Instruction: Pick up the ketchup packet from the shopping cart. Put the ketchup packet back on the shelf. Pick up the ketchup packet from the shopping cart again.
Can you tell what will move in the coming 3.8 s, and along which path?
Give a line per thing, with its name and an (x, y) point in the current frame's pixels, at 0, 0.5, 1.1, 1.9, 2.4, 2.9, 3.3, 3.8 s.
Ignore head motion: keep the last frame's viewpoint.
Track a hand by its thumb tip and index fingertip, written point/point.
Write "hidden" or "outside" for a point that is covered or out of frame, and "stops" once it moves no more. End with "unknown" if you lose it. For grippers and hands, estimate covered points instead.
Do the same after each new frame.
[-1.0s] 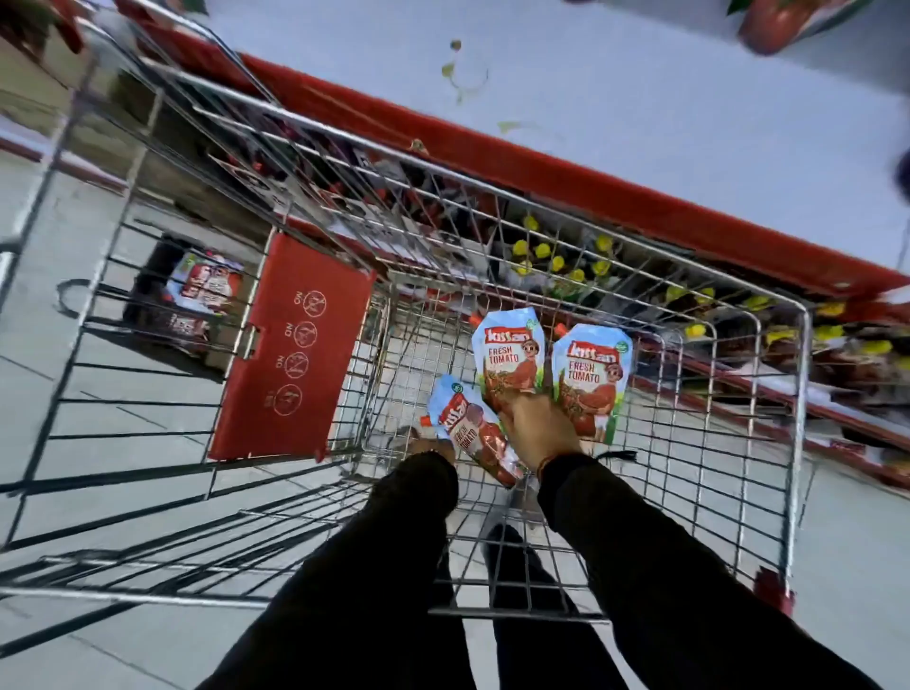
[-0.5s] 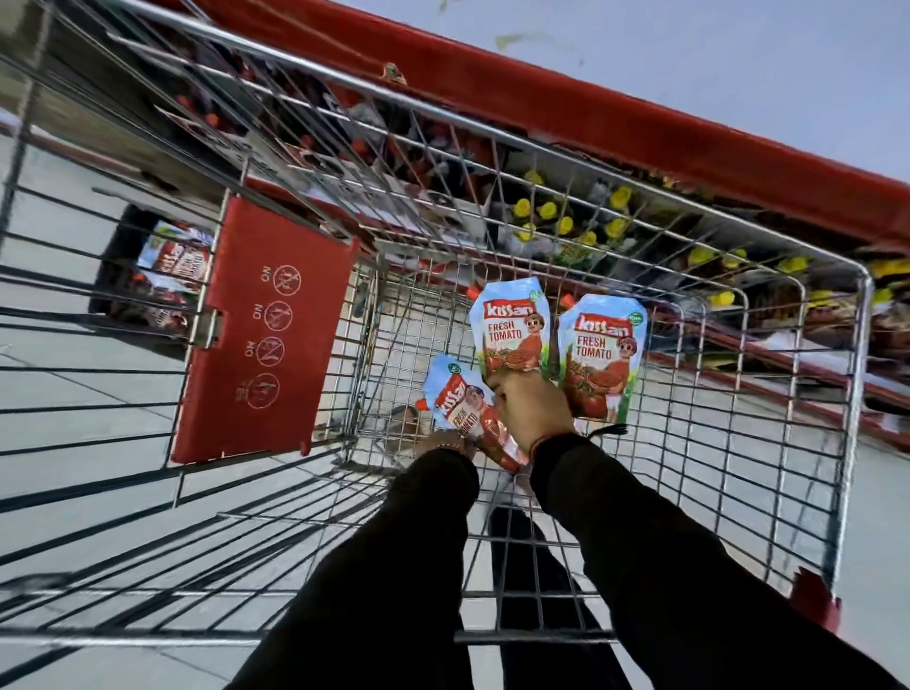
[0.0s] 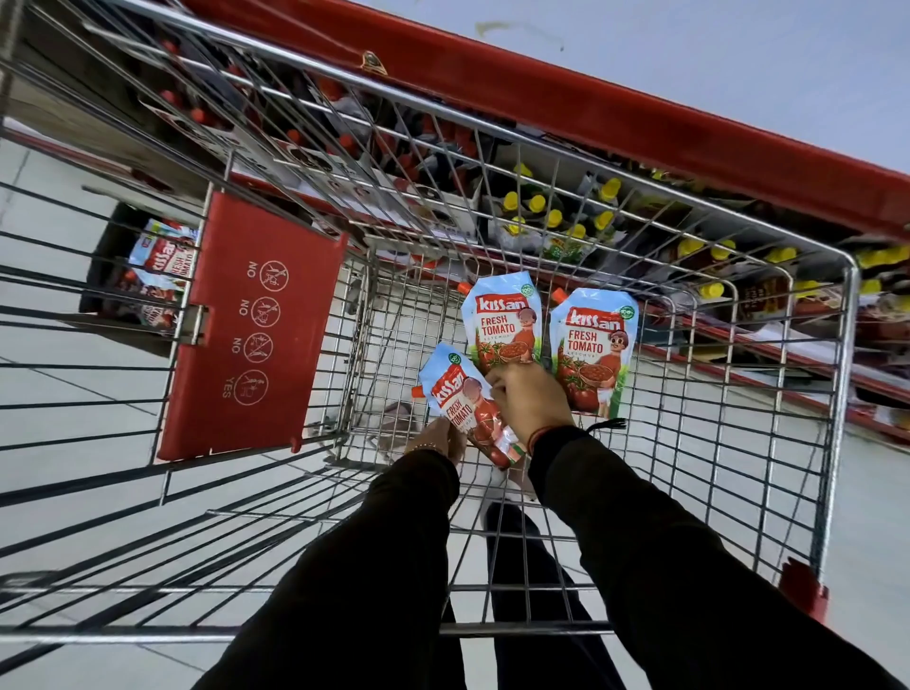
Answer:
Kissan ketchup pouch: (469, 405) (474, 401) (401, 245) outside outside stops
left hand: (446, 425)/(453, 430) (436, 400)/(444, 403) (279, 206)/(298, 209) outside outside (442, 306)/(435, 294) (467, 338)/(464, 337) (465, 349)/(474, 347)
right hand: (500, 385)/(488, 378) (516, 401)/(515, 393) (460, 264)/(464, 257) outside outside (550, 315)/(555, 301) (548, 355)/(547, 354) (547, 351)/(546, 347)

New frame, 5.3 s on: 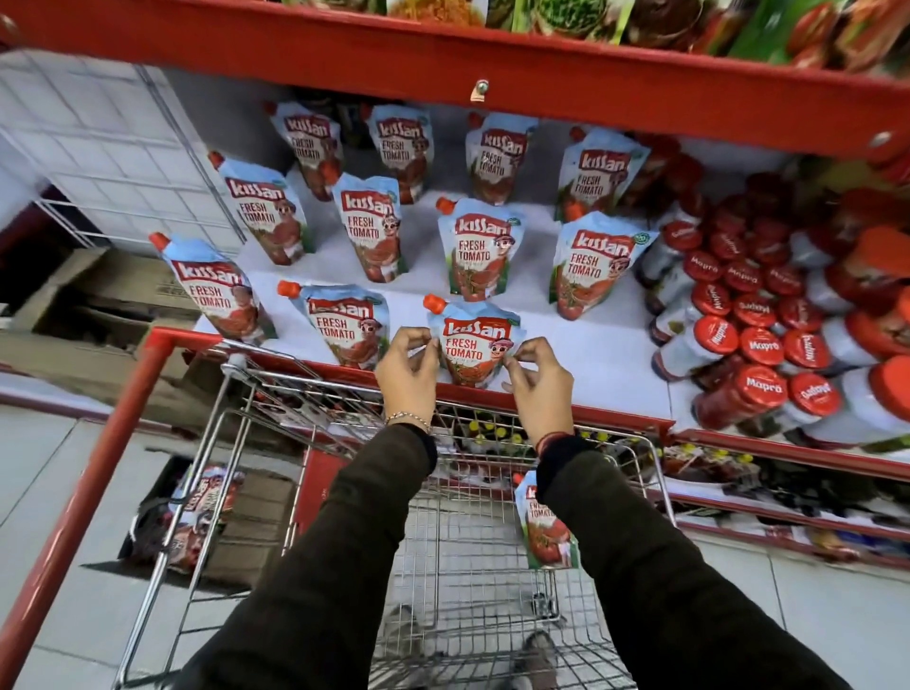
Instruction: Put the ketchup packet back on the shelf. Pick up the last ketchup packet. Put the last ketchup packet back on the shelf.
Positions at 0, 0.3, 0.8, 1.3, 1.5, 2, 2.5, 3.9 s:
Kissan ketchup pouch: (545, 522) (545, 522) (545, 522) (550, 515) (548, 517) (553, 511) (593, 440) (611, 365)
left hand: (430, 345)/(428, 340) (430, 354)/(423, 337) (513, 482)/(516, 468) (522, 528)/(518, 525) (521, 532)/(521, 530) (523, 524)/(524, 526) (541, 448)/(543, 441) (559, 364)/(552, 359)
right hand: (511, 360)/(515, 359) (515, 366)/(519, 351) (565, 480)/(570, 469) (577, 535)/(578, 536) (576, 533)/(570, 533) (588, 529)/(584, 522) (628, 459)/(624, 451) (638, 383)/(635, 375)

